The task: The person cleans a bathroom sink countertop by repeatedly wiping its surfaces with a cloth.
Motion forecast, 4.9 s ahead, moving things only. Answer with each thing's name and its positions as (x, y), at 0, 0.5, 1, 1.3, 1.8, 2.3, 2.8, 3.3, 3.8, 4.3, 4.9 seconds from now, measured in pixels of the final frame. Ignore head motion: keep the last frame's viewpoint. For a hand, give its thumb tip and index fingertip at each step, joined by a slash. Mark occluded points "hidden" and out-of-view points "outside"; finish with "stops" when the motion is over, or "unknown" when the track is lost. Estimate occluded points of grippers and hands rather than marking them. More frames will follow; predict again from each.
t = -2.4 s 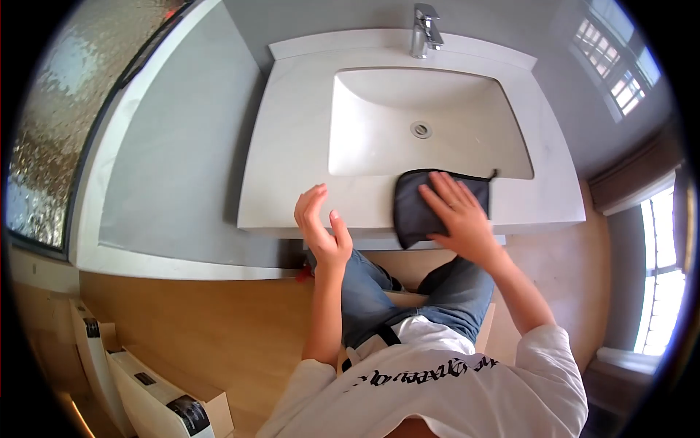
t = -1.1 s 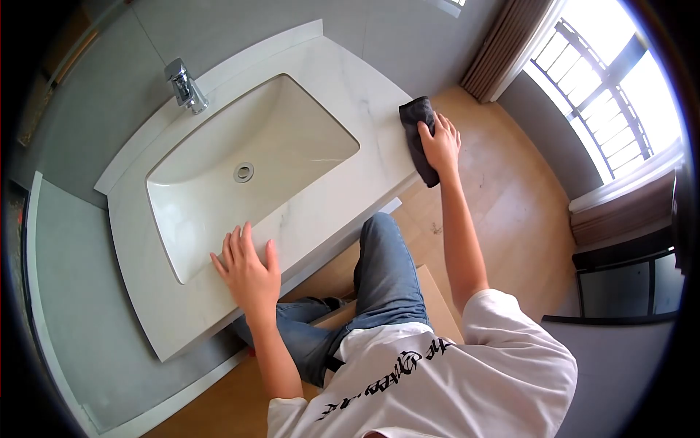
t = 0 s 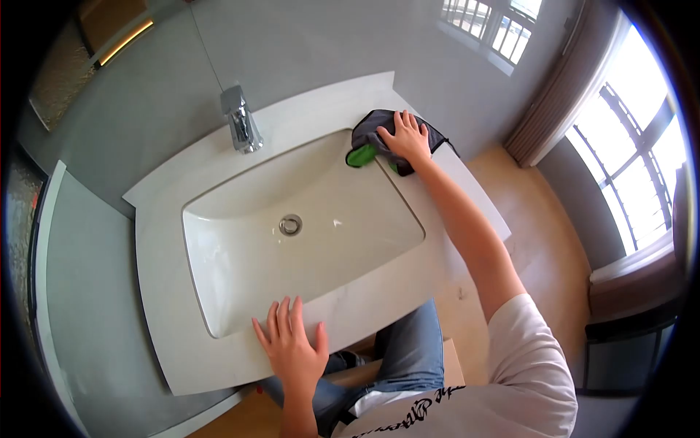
dark gray and green cleaning cloth: (396, 140) (380, 110) (416, 183) (427, 195) (442, 207) (448, 207) (477, 166) (444, 204) (391, 120) (384, 108) (466, 240)
left hand: (317, 325)/(297, 301) (317, 326)/(298, 305) (336, 310)/(318, 290) (394, 203)/(374, 200) (401, 207)/(393, 203) (405, 218)/(406, 210) (446, 199)/(451, 187) (391, 288)/(380, 269) (366, 297)/(350, 278) stops
right hand: (377, 131)/(398, 111) (364, 99)/(390, 87) (407, 205)/(400, 165) (444, 212)/(449, 185) (482, 227)/(488, 222) (488, 205)/(491, 201) (520, 183)/(516, 171) (415, 204)/(448, 177) (362, 119)/(400, 99) (363, 104)/(397, 90) (447, 261)/(471, 215)

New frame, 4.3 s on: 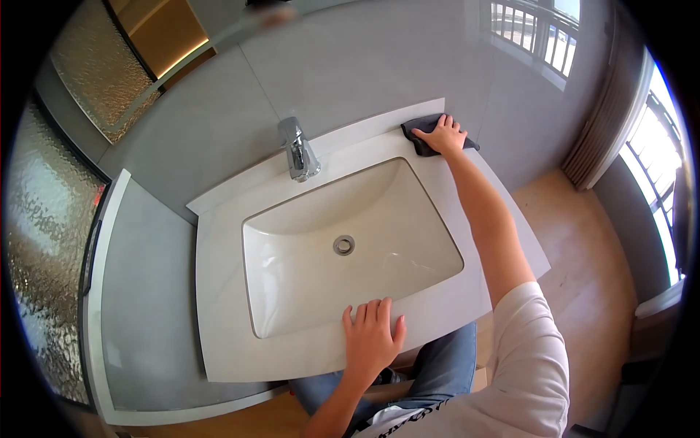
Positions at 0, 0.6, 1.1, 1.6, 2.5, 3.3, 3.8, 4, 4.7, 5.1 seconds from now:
dark gray and green cleaning cloth: (435, 135) (503, 273) (437, 164) (420, 143) (433, 315) (385, 335) (477, 289) (501, 274) (390, 337) (433, 316)
left hand: (398, 319)/(387, 302) (401, 317)/(387, 300) (397, 319)/(384, 301) (400, 318)/(387, 303) (390, 316)/(384, 298) (312, 327)/(315, 314) (329, 334)/(319, 319) (329, 334)/(318, 320) (324, 335)/(317, 322) (323, 333)/(314, 323)
right hand: (414, 131)/(448, 116) (482, 292)/(510, 248) (410, 166)/(440, 139) (393, 145)/(423, 121) (409, 334)/(414, 303) (364, 350)/(363, 317) (466, 292)/(468, 263) (480, 278)/(497, 246) (382, 351)/(376, 329) (414, 325)/(422, 297)

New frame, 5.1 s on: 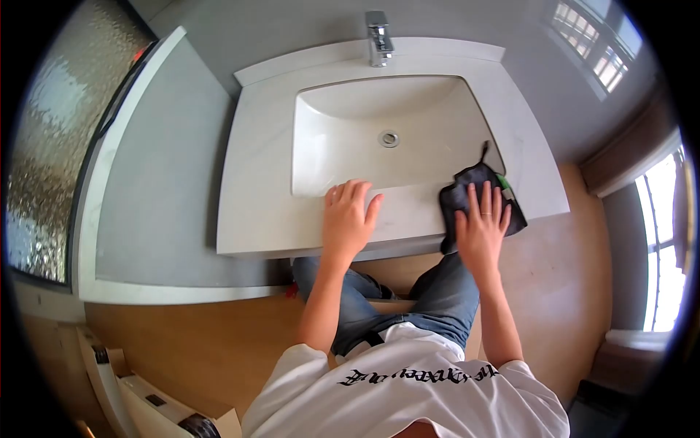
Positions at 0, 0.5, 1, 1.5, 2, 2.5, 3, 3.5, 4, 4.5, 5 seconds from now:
dark gray and green cleaning cloth: (479, 207) (361, 210) (381, 215) (387, 215) (272, 219) (281, 223) (273, 105) (275, 94) (260, 195) (271, 189) (274, 95)
left hand: (377, 196)/(369, 186) (358, 250)/(353, 224) (421, 241)/(406, 211) (425, 240)/(417, 204) (294, 213)/(266, 195) (311, 228)/(272, 208) (299, 93)/(268, 90) (297, 82)/(269, 81) (285, 202)/(257, 180) (297, 191)/(271, 170) (292, 85)/(258, 87)
right hand: (460, 213)/(473, 186) (353, 236)/(354, 193) (429, 217)/(429, 191) (486, 170)/(500, 153) (487, 172)/(499, 154) (488, 174)/(497, 155) (491, 178)/(498, 158) stops

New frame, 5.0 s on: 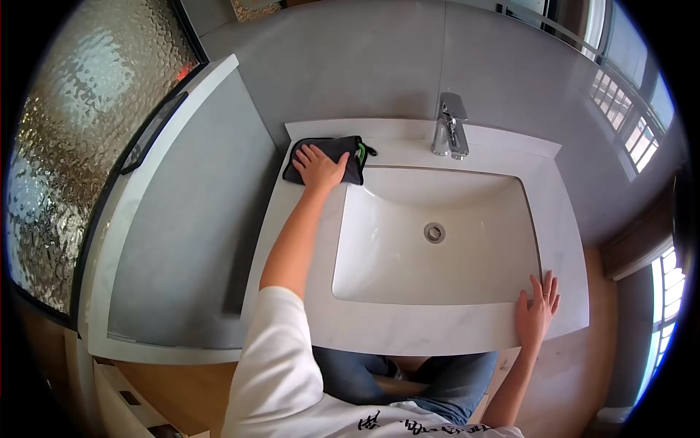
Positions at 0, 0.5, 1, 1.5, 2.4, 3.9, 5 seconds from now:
dark gray and green cleaning cloth: (325, 160) (315, 169) (294, 307) (304, 166) (270, 277) (506, 326) (549, 225)
left hand: (345, 154)/(309, 145) (337, 171)/(308, 152) (315, 315)/(282, 282) (317, 162)/(285, 156) (275, 277)/(246, 265) (471, 341)/(466, 301) (461, 331)/(463, 300)
right hand: (525, 296)/(534, 279) (525, 293)/(535, 278) (526, 291)/(536, 277) (528, 292)/(539, 275) (526, 289)/(535, 275) (506, 325)/(520, 301) (529, 216)/(540, 194)

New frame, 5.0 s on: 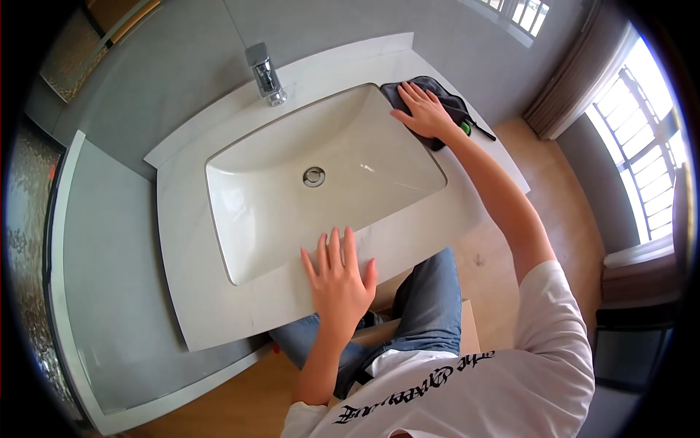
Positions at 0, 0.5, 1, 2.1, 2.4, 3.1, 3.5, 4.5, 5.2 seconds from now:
dark gray and green cleaning cloth: (427, 111) (412, 74) (418, 76) (460, 149) (417, 90) (428, 84) (483, 154) (397, 81) (325, 100)
left hand: (367, 261)/(347, 230) (367, 266)/(348, 230) (365, 264)/(348, 232) (365, 262)/(347, 232) (365, 264)/(347, 232) (363, 264)/(347, 235) (365, 260)/(347, 235) (400, 247)/(376, 214) (399, 247)/(376, 211)
right hand: (396, 112)/(402, 87) (388, 58)/(409, 52) (396, 62)/(410, 53) (434, 146)/(437, 117) (392, 80)/(410, 65) (405, 75)/(416, 61) (459, 147)/(468, 122) (372, 78)/(381, 62) (293, 101)/(303, 83)

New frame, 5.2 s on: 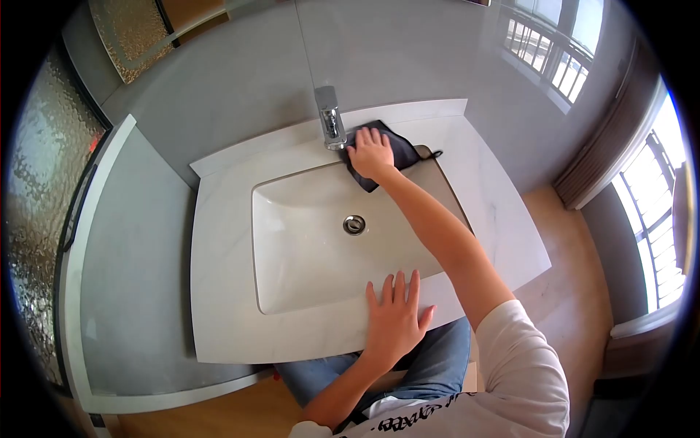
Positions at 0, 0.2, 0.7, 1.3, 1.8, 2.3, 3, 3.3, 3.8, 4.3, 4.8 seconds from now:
dark gray and green cleaning cloth: (378, 153) (407, 147) (440, 142) (507, 232) (481, 213) (464, 150) (499, 265) (502, 223) (476, 285) (511, 255) (442, 303)
left hand: (428, 306)/(413, 272) (428, 307)/(415, 272) (428, 307)/(415, 275) (427, 305)/(414, 276) (427, 305)/(414, 274) (426, 305)/(415, 276) (427, 305)/(414, 276) (425, 304)/(415, 277) (421, 302)/(415, 276) (424, 300)/(415, 276) (404, 298)/(396, 272)
right hand: (349, 148)/(360, 131) (385, 130)/(403, 116) (421, 134)/(436, 121) (493, 231)/(501, 205) (456, 205)/(467, 178) (442, 141)/(456, 126) (475, 279)/(485, 244) (479, 216)/(491, 190) (455, 299)/(465, 268) (492, 245)/(510, 223) (418, 305)/(421, 280)

